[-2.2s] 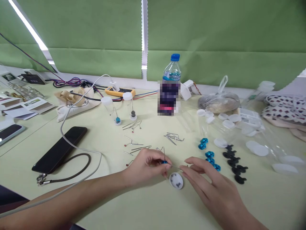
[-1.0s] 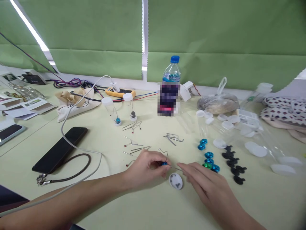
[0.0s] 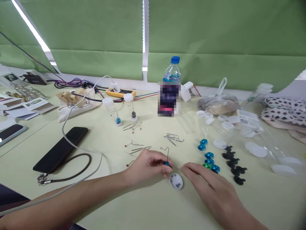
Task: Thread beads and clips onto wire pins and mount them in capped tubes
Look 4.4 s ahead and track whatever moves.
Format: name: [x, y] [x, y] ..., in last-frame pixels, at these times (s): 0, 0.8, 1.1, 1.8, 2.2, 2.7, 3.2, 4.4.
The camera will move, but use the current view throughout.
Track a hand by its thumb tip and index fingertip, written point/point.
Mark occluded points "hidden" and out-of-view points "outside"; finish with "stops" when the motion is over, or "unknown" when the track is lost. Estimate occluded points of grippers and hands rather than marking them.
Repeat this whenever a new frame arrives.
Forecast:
blue bead with bent wire pin: [166, 163] [164, 160] [165, 163] [163, 158] [167, 158] [165, 157] [164, 150] [162, 150]
small metal hex key: [177, 169] [176, 165] [177, 168] [172, 164] [179, 164] [174, 160] [174, 151] [174, 154]
left hand: [174, 171]/[174, 170] [172, 165]/[172, 169] [172, 169]/[173, 172] [172, 164]/[171, 168] [174, 166]/[173, 166] [171, 163]/[172, 158] [172, 155]/[171, 154] [170, 155]/[169, 157]
right hand: [197, 180]/[181, 175] [190, 180]/[178, 171] [193, 177]/[179, 174] [187, 169]/[176, 168] [188, 167]/[178, 168] [184, 164]/[175, 166] [178, 149]/[173, 150] [181, 155]/[177, 154]

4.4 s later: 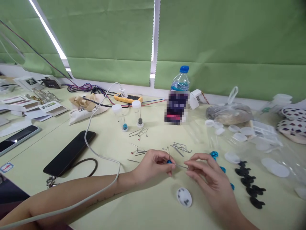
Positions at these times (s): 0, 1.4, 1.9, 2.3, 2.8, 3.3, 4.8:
blue bead with bent wire pin: [169, 162] [172, 166] [172, 165] [172, 168] [169, 157] [172, 160] [168, 163]
small metal hex key: [182, 166] [182, 165] [182, 167] [182, 167] [186, 159] [182, 160] [184, 170]
left hand: [178, 167]/[177, 170] [179, 174]/[180, 174] [179, 175]/[179, 167] [179, 175]/[177, 169] [173, 156]/[176, 156] [178, 166]/[173, 162] [173, 170]/[174, 164]
right hand: [189, 169]/[185, 167] [189, 169]/[179, 165] [190, 167]/[180, 164] [191, 168]/[180, 167] [192, 161]/[186, 158] [190, 164]/[186, 164] [190, 169]/[182, 167]

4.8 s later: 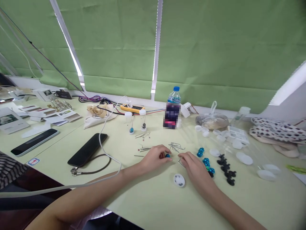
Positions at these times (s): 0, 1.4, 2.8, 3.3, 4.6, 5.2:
left hand: [171, 159]/[172, 156] [166, 155]/[169, 156] [172, 155]/[173, 155] [171, 153]/[171, 155] [172, 157]/[172, 154] [167, 149]/[169, 156]
right hand: [183, 159]/[178, 159] [193, 170]/[183, 167] [182, 171]/[175, 164] [183, 172]/[176, 165] [202, 160]/[194, 156] [224, 158]/[219, 162]

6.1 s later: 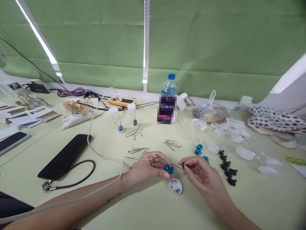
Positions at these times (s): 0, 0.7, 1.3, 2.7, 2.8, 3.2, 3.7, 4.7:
blue bead with bent wire pin: [168, 169] [168, 167] [170, 171] [170, 173] [170, 173] [171, 174] [171, 176] [169, 169]
black plastic clip with stem: [184, 166] [181, 165] [179, 173] [180, 174] [180, 174] [180, 175] [180, 178] [178, 170]
left hand: [172, 179]/[170, 167] [170, 170]/[170, 165] [170, 173]/[171, 169] [173, 177]/[171, 170] [173, 178]/[171, 171] [173, 180]/[172, 172] [173, 183]/[172, 173] [170, 170]/[169, 167]
right hand: [185, 167]/[185, 170] [182, 170]/[176, 165] [184, 179]/[180, 177] [183, 179]/[178, 176] [182, 179]/[178, 175] [182, 181]/[179, 179] [182, 181]/[180, 185] [182, 177]/[178, 170]

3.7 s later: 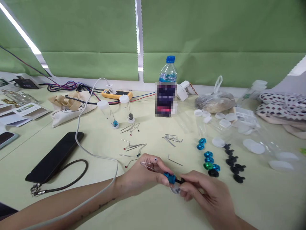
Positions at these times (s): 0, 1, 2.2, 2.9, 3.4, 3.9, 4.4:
blue bead with bent wire pin: [170, 178] [167, 170] [166, 168] stops
black plastic clip with stem: [180, 181] [178, 174] [176, 172] stops
left hand: [172, 186]/[171, 174] [168, 172]/[167, 167] [167, 171]/[166, 165] stops
right hand: [183, 182]/[180, 185] [183, 178]/[177, 170] [202, 184]/[179, 168] [204, 185]/[179, 169] [201, 185]/[179, 167] [200, 181]/[179, 168] [201, 182]/[178, 168]

